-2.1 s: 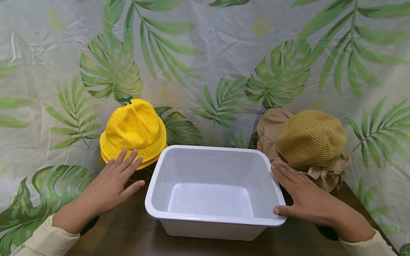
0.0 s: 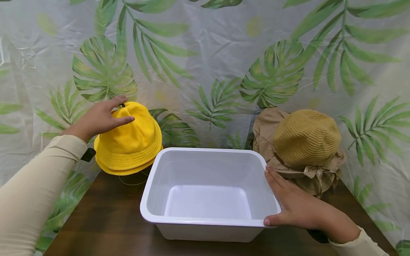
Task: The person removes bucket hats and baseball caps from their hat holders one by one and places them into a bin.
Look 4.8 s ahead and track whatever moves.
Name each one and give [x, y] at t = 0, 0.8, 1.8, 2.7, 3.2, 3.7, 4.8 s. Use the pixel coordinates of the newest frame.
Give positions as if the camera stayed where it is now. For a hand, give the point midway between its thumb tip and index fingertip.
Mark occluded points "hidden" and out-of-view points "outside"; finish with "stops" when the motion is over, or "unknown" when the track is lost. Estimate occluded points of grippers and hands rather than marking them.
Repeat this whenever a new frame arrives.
yellow bucket hat with green sprout: [130, 137] [132, 137] [132, 131] [146, 120] [164, 120] [179, 133] [205, 169]
left hand: [135, 109] [137, 109] [134, 100] [152, 86] [170, 85] [190, 97] [223, 134]

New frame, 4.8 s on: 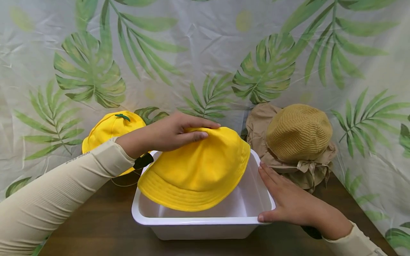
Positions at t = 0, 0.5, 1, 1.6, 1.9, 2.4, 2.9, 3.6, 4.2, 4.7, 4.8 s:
yellow bucket hat with green sprout: [197, 170] [198, 178] [201, 177] [200, 181] [200, 187] [199, 196] stops
left hand: [215, 133] [215, 138] [216, 137] [218, 147] [222, 158] [219, 175] [217, 181] [213, 165] [186, 136] [155, 115] [150, 114]

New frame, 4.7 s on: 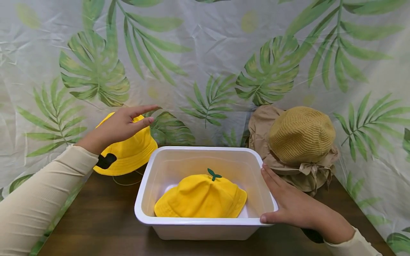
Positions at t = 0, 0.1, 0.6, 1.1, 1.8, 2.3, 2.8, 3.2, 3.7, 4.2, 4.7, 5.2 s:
yellow bucket hat with green sprout: [127, 148] [127, 148] [127, 148] [127, 148] [126, 143] [126, 143] [126, 143] [127, 143] [127, 143] [128, 142] [126, 138] [125, 137]
left hand: [159, 115] [155, 114] [144, 112] [136, 115] [136, 114] [134, 111] [134, 113] [134, 114] [134, 112] [133, 110] [128, 106] [127, 104]

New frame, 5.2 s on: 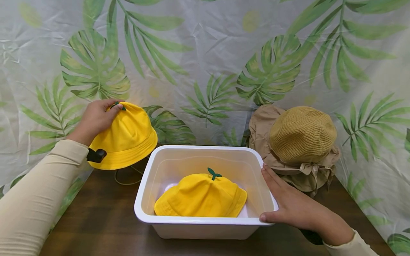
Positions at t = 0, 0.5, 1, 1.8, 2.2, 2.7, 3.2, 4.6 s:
yellow bucket hat with green sprout: [126, 137] [126, 133] [131, 129] [137, 123] [143, 119] [158, 115] [178, 130] [209, 181]
left hand: [127, 103] [126, 100] [128, 92] [141, 86] [150, 81] [165, 75] [188, 92] [218, 146]

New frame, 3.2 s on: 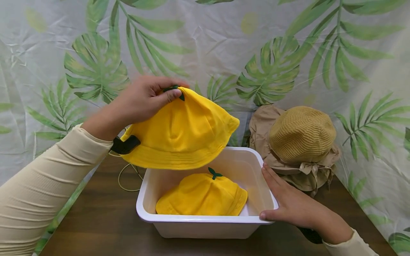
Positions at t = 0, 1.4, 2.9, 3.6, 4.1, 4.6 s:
yellow bucket hat with green sprout: [179, 130] [210, 180] [206, 193] stops
left hand: [189, 92] [218, 146] [211, 178] [216, 173] [197, 166] [161, 173]

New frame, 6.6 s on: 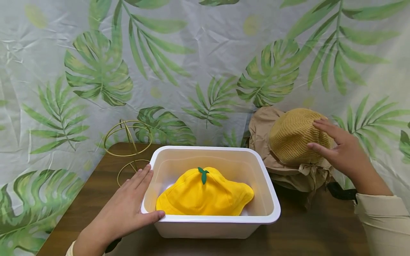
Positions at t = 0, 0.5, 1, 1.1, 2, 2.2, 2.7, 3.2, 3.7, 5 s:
woven sun hat with tan cloth brim: [295, 142] [294, 141] [294, 142] [294, 141] [294, 142] [294, 142] [296, 140] [297, 137] [300, 133] [299, 118]
right hand: [311, 134] [310, 122] [310, 121] [309, 122] [309, 123] [309, 121] [313, 115] [313, 108] [319, 100] [317, 75]

